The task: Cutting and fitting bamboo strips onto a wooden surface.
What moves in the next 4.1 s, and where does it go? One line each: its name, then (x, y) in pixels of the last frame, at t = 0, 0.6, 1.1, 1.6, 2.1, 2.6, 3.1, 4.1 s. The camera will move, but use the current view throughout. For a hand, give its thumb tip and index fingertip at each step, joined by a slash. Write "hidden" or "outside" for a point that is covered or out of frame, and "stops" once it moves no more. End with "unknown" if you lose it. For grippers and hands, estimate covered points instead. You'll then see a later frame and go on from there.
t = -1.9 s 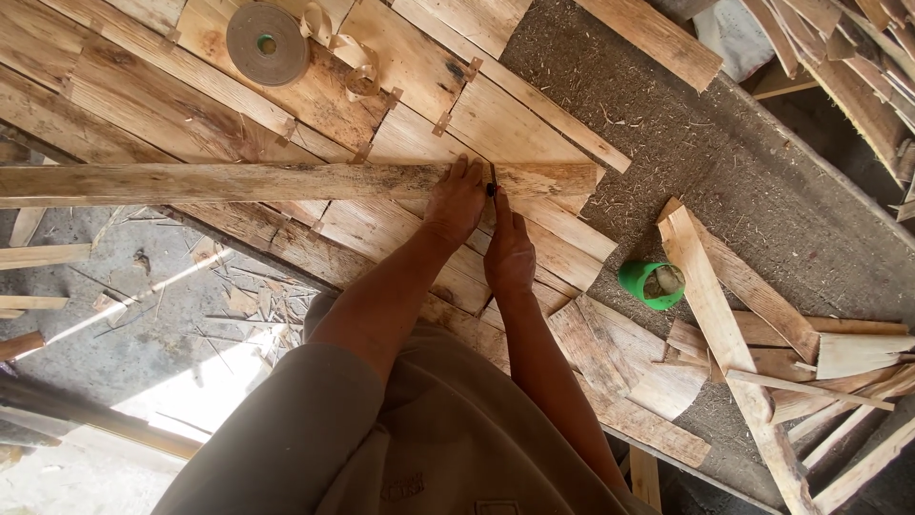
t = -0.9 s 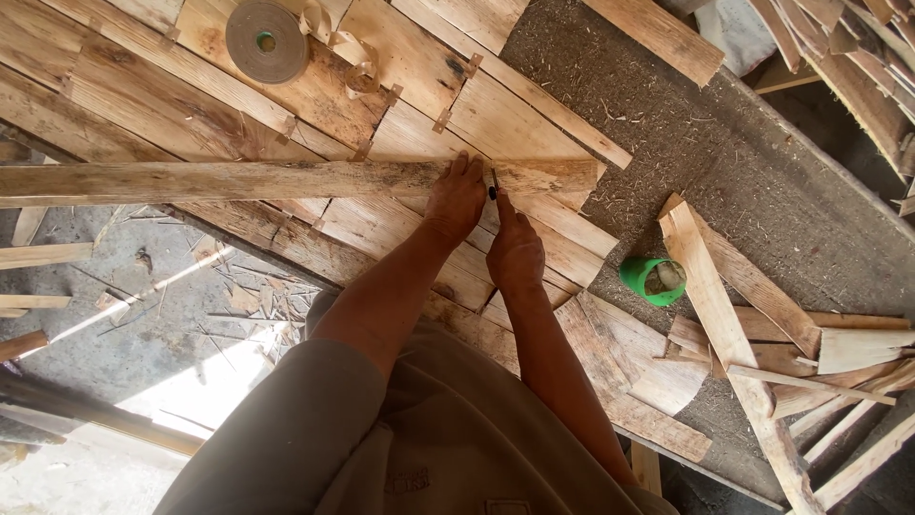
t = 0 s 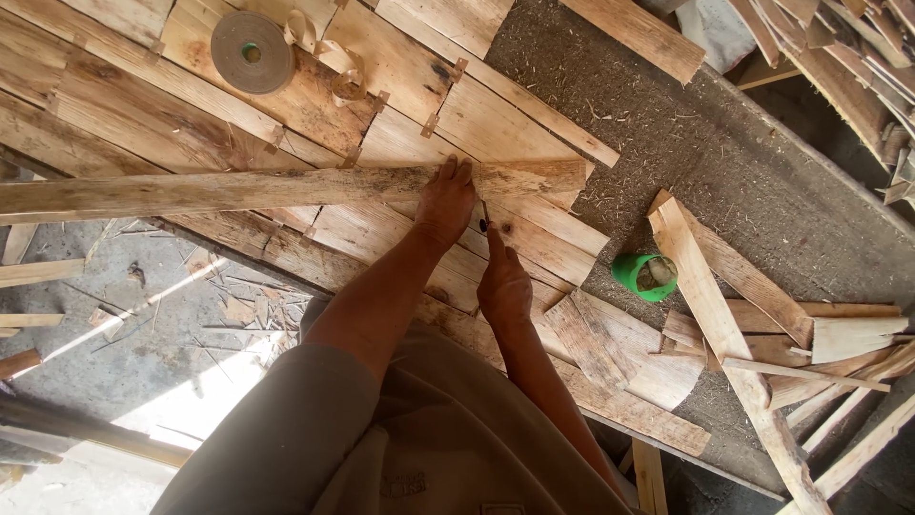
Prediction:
red utility knife: (488, 232) (485, 202) (486, 196) (488, 206) (488, 216) (489, 224) (495, 227) (486, 199)
right hand: (497, 269)/(497, 224) (489, 231)/(494, 190) (491, 224)/(491, 184) (498, 235)/(492, 196) (497, 247)/(490, 206) (496, 256)/(492, 217) (496, 252)/(501, 218) (491, 229)/(494, 187)

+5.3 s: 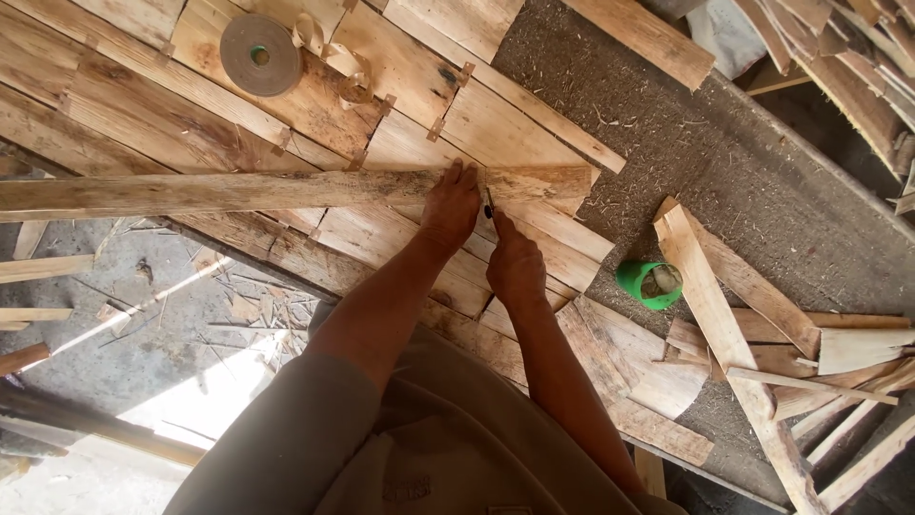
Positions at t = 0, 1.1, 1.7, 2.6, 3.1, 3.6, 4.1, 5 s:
long pale veneer strip: (269, 190) (280, 190) (268, 191) (291, 203) (257, 218) (236, 220) (245, 237) (392, 274)
red utility knife: (493, 219) (511, 268) (535, 281) stops
short veneer offcut: hidden hidden hidden hidden (535, 228) (608, 345) (620, 359) (620, 359)
left hand: (471, 198)/(471, 181) (469, 208)/(477, 178) (456, 221)/(482, 191) (461, 215)/(476, 170) (459, 243)/(471, 202) (460, 245)/(471, 193) (486, 266)/(502, 212) (350, 278)/(338, 216)
right hand: (505, 247)/(497, 211) (527, 274)/(533, 269) (588, 178)/(592, 179) (631, 204)/(627, 207) (580, 237)/(579, 234) (661, 360)/(660, 353) (591, 300)/(602, 277) (725, 282)/(712, 278)

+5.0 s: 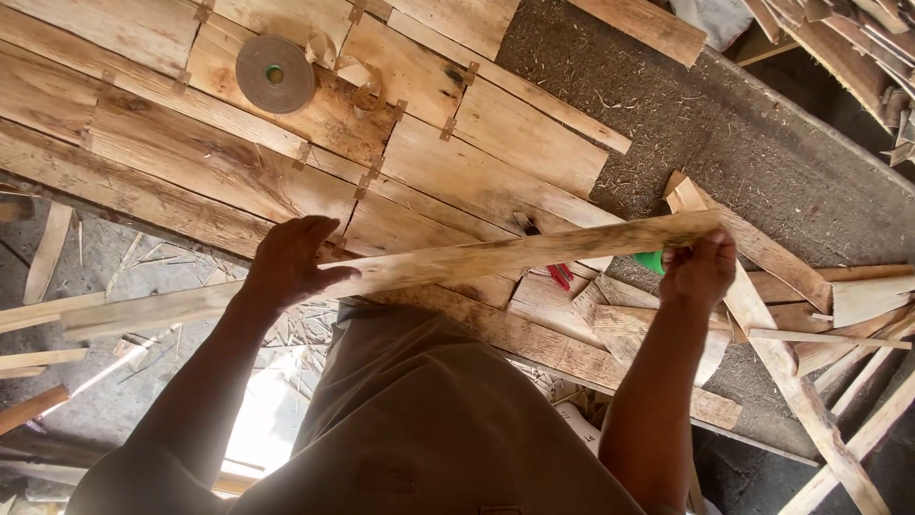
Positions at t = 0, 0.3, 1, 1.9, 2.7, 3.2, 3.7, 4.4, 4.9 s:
long pale veneer strip: (400, 269) (385, 267) (465, 243) (697, 208) (716, 224) (734, 250) (770, 203) (778, 163) (765, 163)
left hand: (361, 278)/(339, 220) (335, 269)/(340, 252) (443, 239)/(444, 216) (576, 220)/(594, 163) (611, 244)/(623, 183) (592, 262)/(594, 215) (622, 214)/(619, 171) (712, 157)/(729, 121) (694, 61)/(682, 29)
right hand: (719, 229)/(706, 227) (755, 240)/(740, 232) (571, 240)/(568, 223) (757, 231)/(752, 226) (778, 245)/(769, 240) (766, 264)/(759, 260) (749, 255)/(751, 242) (772, 179)/(771, 178) (802, 180)/(801, 184)

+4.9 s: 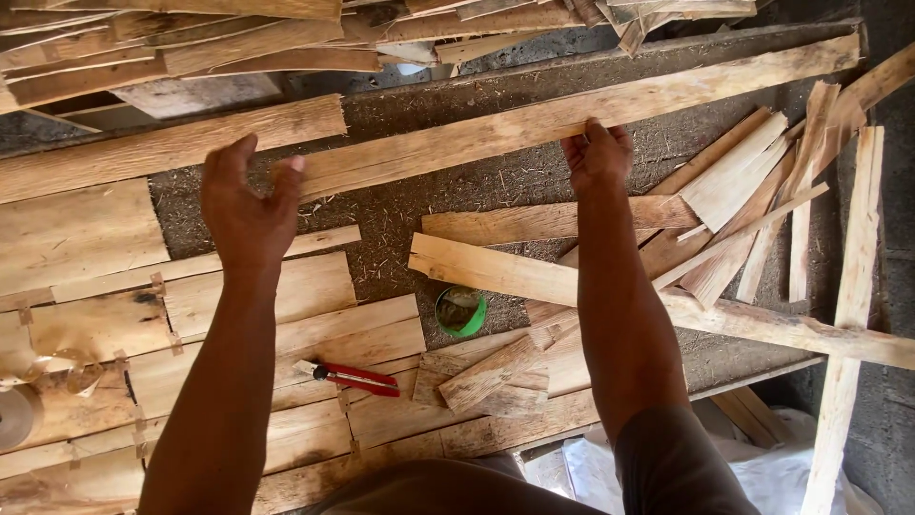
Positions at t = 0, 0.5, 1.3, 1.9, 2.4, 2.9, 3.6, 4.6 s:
long pale veneer strip: (550, 120) (569, 112) (550, 97) (527, 104) (529, 105) (525, 103) (539, 100) (556, 116)
left hand: (310, 164)/(273, 146) (282, 153)/(283, 152) (291, 150)/(276, 133) (317, 156)/(281, 128) (317, 148)/(278, 124) (308, 137)/(277, 114) (348, 173)/(305, 126) (273, 143)/(271, 174)
right hand: (594, 117)/(599, 117) (595, 112)/(601, 116) (489, 130)/(500, 120) (431, 157)/(422, 102) (433, 153)/(423, 101) (433, 150)/(425, 92) (430, 152)/(422, 101) (428, 125)/(433, 105)

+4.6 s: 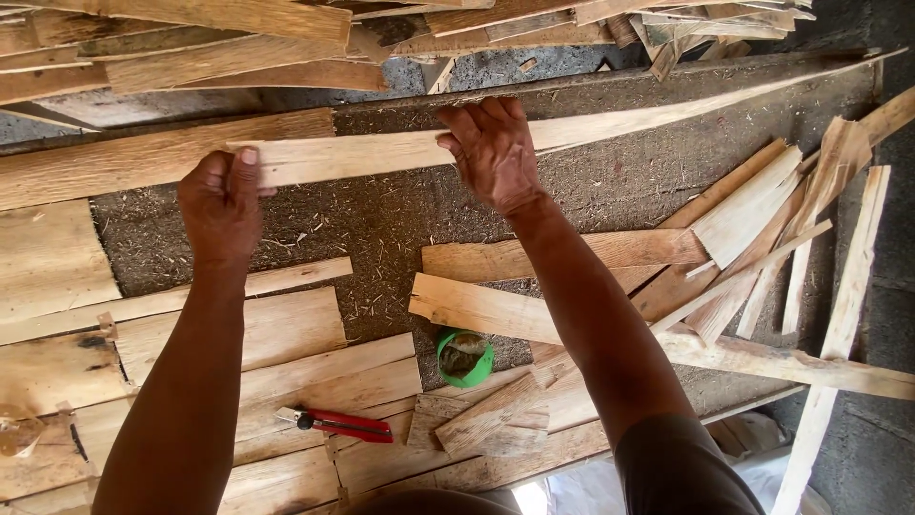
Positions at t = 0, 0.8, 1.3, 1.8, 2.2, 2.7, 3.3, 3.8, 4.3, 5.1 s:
long pale veneer strip: (572, 130) (583, 122) (557, 119) (550, 114) (563, 110) (587, 120) (585, 118) (556, 118) (537, 120) (559, 123)
red utility knife: (342, 423) (342, 423) (342, 423) (342, 423) (342, 423) (342, 423) (342, 423) (342, 423) (342, 423) (359, 369)
left hand: (253, 149)/(251, 182) (270, 136)/(289, 167) (282, 151)/(291, 176) (317, 162)/(303, 129) (311, 170)/(314, 132) (314, 165)/(316, 138) (315, 167)/(322, 145) (314, 166)/(324, 144) (303, 166)/(321, 134) (305, 172)/(325, 134)
right hand: (430, 133)/(437, 111) (477, 128)/(438, 104) (482, 124)/(443, 93) (431, 162)/(451, 80) (439, 159)/(446, 90) (447, 159)/(448, 105) (449, 160)/(451, 105) (444, 158)/(450, 97) (338, 410)/(351, 382) (360, 391)/(365, 381)

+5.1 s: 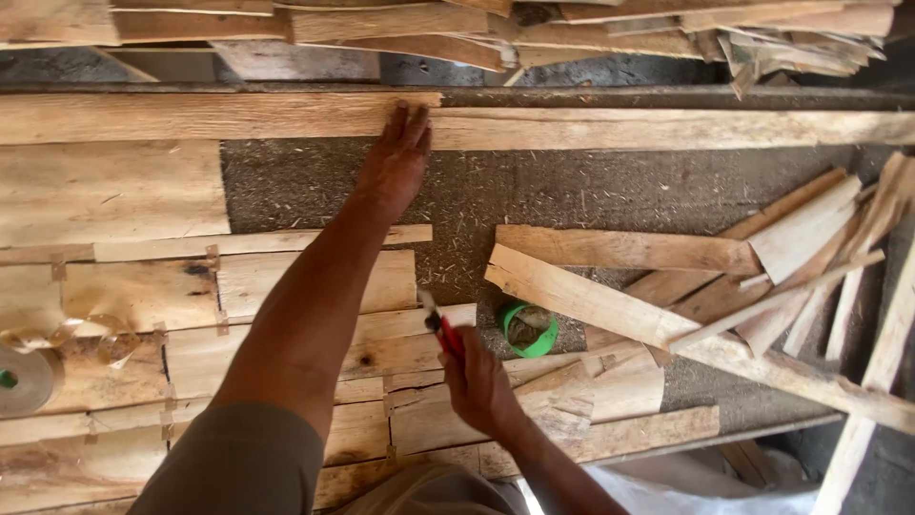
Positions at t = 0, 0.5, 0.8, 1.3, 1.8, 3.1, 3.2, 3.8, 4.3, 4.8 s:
long pale veneer strip: (650, 129) (665, 126) (651, 125) (641, 123) (640, 126) (639, 128) (640, 128) (633, 126) (622, 124) (620, 129)
red utility knife: (445, 332) (461, 209) (464, 165) (445, 142) (444, 147) (443, 144) (443, 144) (440, 145) (439, 146) (440, 162)
right hand: (444, 353)/(448, 344) (458, 239)/(480, 194) (465, 200)/(479, 146) (454, 198)/(458, 128) (454, 200)/(453, 134) (453, 191)/(452, 135) (455, 186)/(452, 132) (458, 188)/(447, 137) (453, 189)/(447, 139) (460, 208)/(448, 158)

